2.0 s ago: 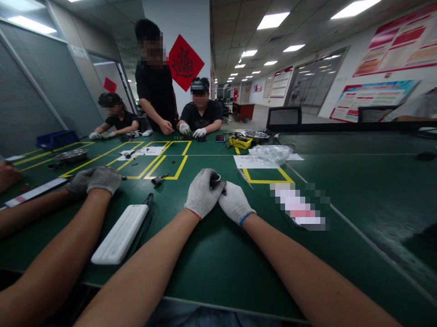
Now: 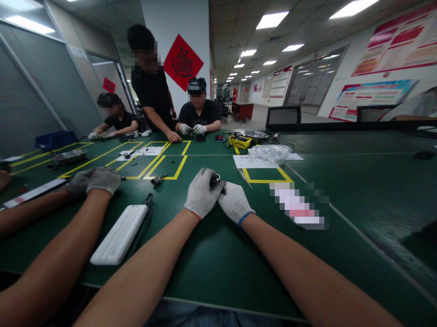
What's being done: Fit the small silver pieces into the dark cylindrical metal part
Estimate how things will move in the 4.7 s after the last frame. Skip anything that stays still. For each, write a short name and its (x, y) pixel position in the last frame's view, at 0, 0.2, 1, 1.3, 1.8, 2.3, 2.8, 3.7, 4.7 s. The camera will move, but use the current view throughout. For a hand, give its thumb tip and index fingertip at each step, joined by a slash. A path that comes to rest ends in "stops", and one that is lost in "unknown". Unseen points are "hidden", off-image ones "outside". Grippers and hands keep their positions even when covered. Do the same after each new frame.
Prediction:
dark cylindrical metal part: (215, 179) (215, 179) (214, 179) (214, 179) (214, 177) (178, 167) (191, 176) (193, 158) hidden
left hand: (220, 182)/(216, 180) (220, 181)/(216, 180) (219, 181)/(216, 180) (219, 181)/(215, 180) (220, 181)/(216, 177) (178, 169)/(178, 161) (187, 179)/(191, 171) (194, 169)/(193, 167) (194, 170)/(193, 172)
right hand: (218, 190)/(215, 192) (218, 190)/(216, 192) (217, 191)/(213, 190) (218, 191)/(214, 191) (219, 189)/(215, 188) (214, 186)/(213, 183) (215, 185)/(214, 184) (214, 186)/(212, 186) (212, 188)/(211, 188)

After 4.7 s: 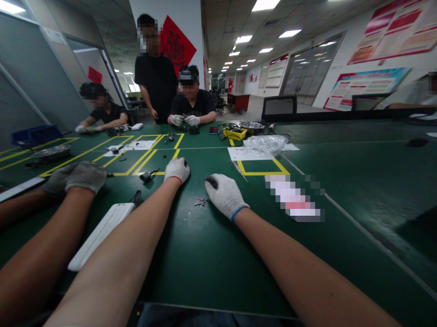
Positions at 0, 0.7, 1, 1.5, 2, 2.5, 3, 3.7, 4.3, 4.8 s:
dark cylindrical metal part: (147, 176) (147, 176) (147, 176) (147, 176) (175, 173) (209, 170) (215, 177) (212, 180) (212, 179) (216, 179)
pinch of small silver pieces: hidden hidden hidden hidden hidden hidden hidden (200, 200) (209, 175) (214, 177)
left hand: (187, 164)/(186, 166) (185, 164)/(184, 166) (183, 167)/(182, 168) (172, 166)/(167, 164) (166, 176)/(166, 169) (210, 173)/(210, 156) (196, 184)/(206, 183) (196, 200)/(200, 198) (208, 175)/(209, 174) (212, 175)/(213, 174)
right hand: (205, 182)/(204, 182) (205, 183)/(204, 183) (204, 183)/(203, 184) (204, 184)/(203, 184) (204, 185)/(203, 184) (207, 184)/(206, 164) (206, 180)/(207, 176) (205, 184)/(205, 180) (206, 183)/(204, 176) (207, 181)/(207, 178)

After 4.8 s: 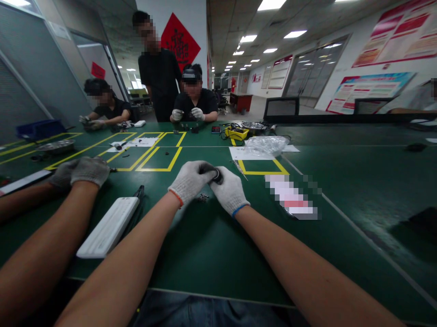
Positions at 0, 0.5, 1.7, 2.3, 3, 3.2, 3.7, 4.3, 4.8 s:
pinch of small silver pieces: hidden hidden hidden hidden hidden hidden (207, 194) (201, 171) (213, 173)
left hand: (214, 172)/(215, 172) (212, 172)/(213, 171) (216, 174)/(215, 175) (213, 174)/(212, 171) (199, 192)/(210, 190) (199, 194)/(210, 193) (208, 196)/(209, 195) (202, 171)/(204, 171) (210, 174)/(212, 170)

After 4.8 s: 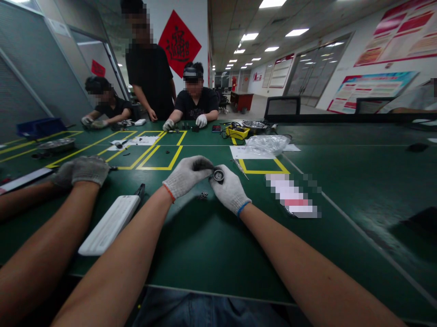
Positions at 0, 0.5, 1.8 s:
left hand: (211, 172)/(213, 169) (217, 178)/(218, 178) (218, 176)/(218, 177)

